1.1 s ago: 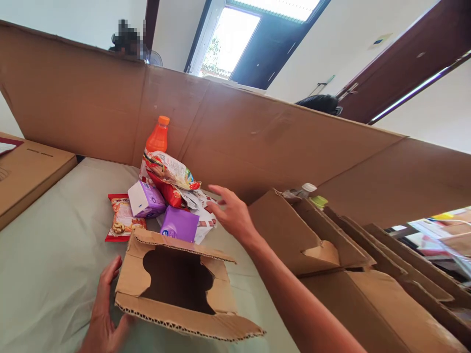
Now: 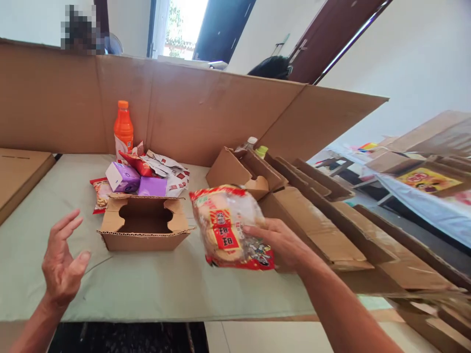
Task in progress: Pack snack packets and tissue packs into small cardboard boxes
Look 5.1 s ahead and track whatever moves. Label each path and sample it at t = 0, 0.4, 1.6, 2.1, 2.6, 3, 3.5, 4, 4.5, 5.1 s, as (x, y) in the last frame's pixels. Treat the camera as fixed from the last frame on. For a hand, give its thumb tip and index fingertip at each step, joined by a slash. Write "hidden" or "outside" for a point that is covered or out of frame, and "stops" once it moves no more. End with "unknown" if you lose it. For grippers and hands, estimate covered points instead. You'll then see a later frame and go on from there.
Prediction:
small taped cardboard box: (144, 225) (144, 225) (150, 222) (155, 226) (160, 243) (158, 235) (168, 229) (168, 221) stops
clear and red rice cracker bag: (230, 228) (228, 248) (228, 248) (238, 250) (175, 202) (148, 210) (148, 220) (147, 217) (174, 217) (174, 217)
left hand: (87, 248)/(82, 221) (146, 248)/(147, 233) (104, 234)/(119, 222) (108, 236)/(122, 224) (111, 242)/(126, 229) (110, 245)/(126, 231) (121, 244)/(137, 234) (127, 239)/(111, 211) (137, 240)/(148, 221) (139, 246)/(151, 230)
right hand: (238, 227)/(236, 234) (238, 225)/(226, 219) (221, 219)/(210, 208) (247, 247)/(243, 243) (207, 225)/(193, 231) (177, 209)/(182, 221) (173, 221)/(168, 226) (165, 224)/(145, 219) (200, 202)/(187, 197) (168, 193)/(154, 185)

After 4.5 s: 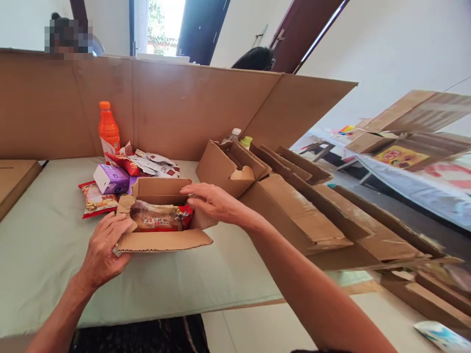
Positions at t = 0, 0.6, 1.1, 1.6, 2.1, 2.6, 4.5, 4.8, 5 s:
small taped cardboard box: (162, 218) (160, 220) (155, 217) (158, 216) (156, 222) (105, 290) hidden outside outside
small plain cardboard box: (230, 169) (230, 169) (230, 169) (230, 169) (230, 169) (230, 169) (230, 169) (226, 172) (232, 210)
left hand: (127, 242)/(135, 223) (129, 248)/(138, 231) (127, 232)/(123, 212) (126, 219)/(125, 198) (133, 225)/(140, 214) (95, 337)/(97, 289) unknown
right hand: (186, 199)/(174, 194) (154, 192)/(141, 186) (195, 206)/(182, 211) (181, 195)/(175, 180) (182, 230)/(172, 209) (162, 275)/(140, 254) (191, 169)/(196, 156) (223, 170)/(225, 173) (244, 219)/(243, 220)

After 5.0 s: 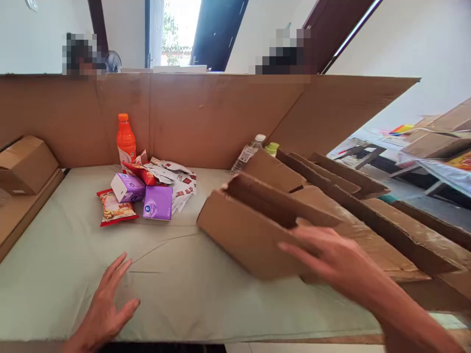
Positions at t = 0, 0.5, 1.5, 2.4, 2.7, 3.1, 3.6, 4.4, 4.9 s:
small plain cardboard box: (261, 227) (165, 276) (167, 262) (158, 248) (162, 249) (157, 248) (151, 299) stops
red snack packet: (141, 174) (141, 174) (141, 174) (141, 174) (137, 176) (156, 170) (131, 219) (127, 299) (155, 252)
purple tissue pack: (158, 202) (158, 202) (157, 212) (210, 217) stops
left hand: (130, 296)/(131, 264) (119, 310)/(134, 315) (115, 294)/(130, 299) (121, 280)/(135, 284) (124, 285)/(137, 285) (123, 283)/(137, 283) (69, 270)/(60, 211) (57, 270)/(70, 263) (96, 241)/(103, 234)
right hand: (277, 240)/(276, 241) (215, 316)/(192, 291) (159, 204)/(145, 201) (179, 204)/(179, 203) (145, 190)/(144, 180) (169, 158)/(163, 158) (190, 200)/(172, 202) (170, 266)/(168, 246) (180, 239)/(189, 238)

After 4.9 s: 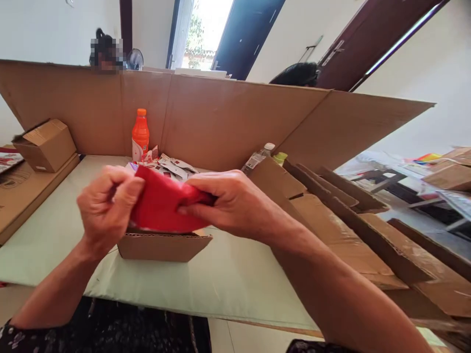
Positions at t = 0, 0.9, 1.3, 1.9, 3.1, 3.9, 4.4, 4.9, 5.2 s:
small plain cardboard box: (160, 243) (166, 224) (166, 216) (167, 215) (173, 219) (171, 223) (169, 225) (169, 226) (170, 229)
red snack packet: (166, 203) (151, 225) (172, 233) stops
flat white printed sachet: (173, 166) (173, 166) (173, 166) (191, 146) (173, 228) (173, 228) (173, 228) (173, 228) hidden
flat white printed sachet: (162, 176) (162, 176) (162, 176) (162, 176) (180, 170) (192, 185) (159, 221) (164, 217) (164, 217)
left hand: (130, 180)/(130, 185) (138, 233)/(139, 238) (138, 236)/(138, 244) (131, 229)/(134, 240) (152, 236)/(161, 231) unknown
right hand: (185, 203)/(191, 203) (165, 226)/(164, 233) (170, 174)/(165, 180) (201, 158)/(196, 164) (189, 174)/(183, 167) (213, 188)/(206, 198) (163, 224)/(159, 226) (204, 219)/(193, 209) (199, 216)/(188, 202)

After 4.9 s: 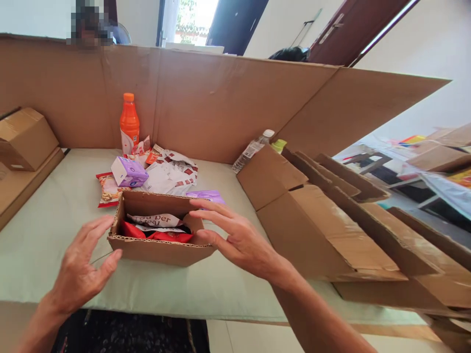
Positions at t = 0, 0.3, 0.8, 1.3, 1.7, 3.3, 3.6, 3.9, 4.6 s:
small plain cardboard box: (160, 231) (162, 234) (159, 231) (157, 247) (15, 263) hidden hidden hidden outside
cardboard box with long flaps: (320, 235) (320, 235) (320, 235) (320, 235) (320, 235) (320, 235) (314, 231) (330, 246) (143, 288)
small red-edged peanut packet: (109, 189) (109, 189) (109, 189) (109, 189) (109, 189) hidden (123, 187) stops
left hand: (113, 243)/(116, 219) (121, 235)/(124, 219) (124, 222)/(134, 209) (111, 280)/(124, 239) outside unknown
right hand: (200, 222)/(187, 210) (194, 218)/(182, 201) (190, 235)/(179, 218) (190, 259)/(183, 232) (66, 229)/(56, 208) (235, 242)/(232, 229) (320, 229)/(338, 223) (320, 261)/(321, 266) (199, 286)/(181, 292)

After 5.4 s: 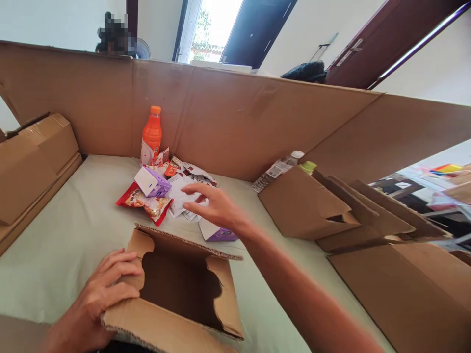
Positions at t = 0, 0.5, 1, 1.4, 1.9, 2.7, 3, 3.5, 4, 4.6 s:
cardboard box with long flaps: (180, 289) (174, 276) (185, 299) (174, 261) (177, 271) (187, 262) (185, 262) (174, 270) (171, 264) (172, 263)
purple tissue pack: (219, 231) (219, 231) (219, 231) (219, 231) (219, 231) (224, 223) (312, 214) (199, 241) (202, 243) (205, 232)
purple tissue pack: (152, 181) (159, 177) (215, 262) (161, 249) (148, 256) (153, 255) stops
left hand: (129, 301)/(140, 301) (129, 301)/(144, 290) (146, 298)/(153, 296) (134, 297)/(142, 298) (131, 291)/(141, 298) (148, 292)/(157, 288) (151, 297)/(165, 287) (155, 296)/(162, 289) (160, 292)/(157, 288) (155, 291)/(157, 287)
right hand: (183, 202)/(178, 192) (160, 184)/(160, 165) (248, 275)/(228, 220) (166, 265)/(164, 239) (153, 272)/(151, 233) (226, 226)/(219, 212) (324, 220)/(310, 191) (203, 259)/(215, 224) (211, 256)/(227, 243) (214, 239)/(231, 230)

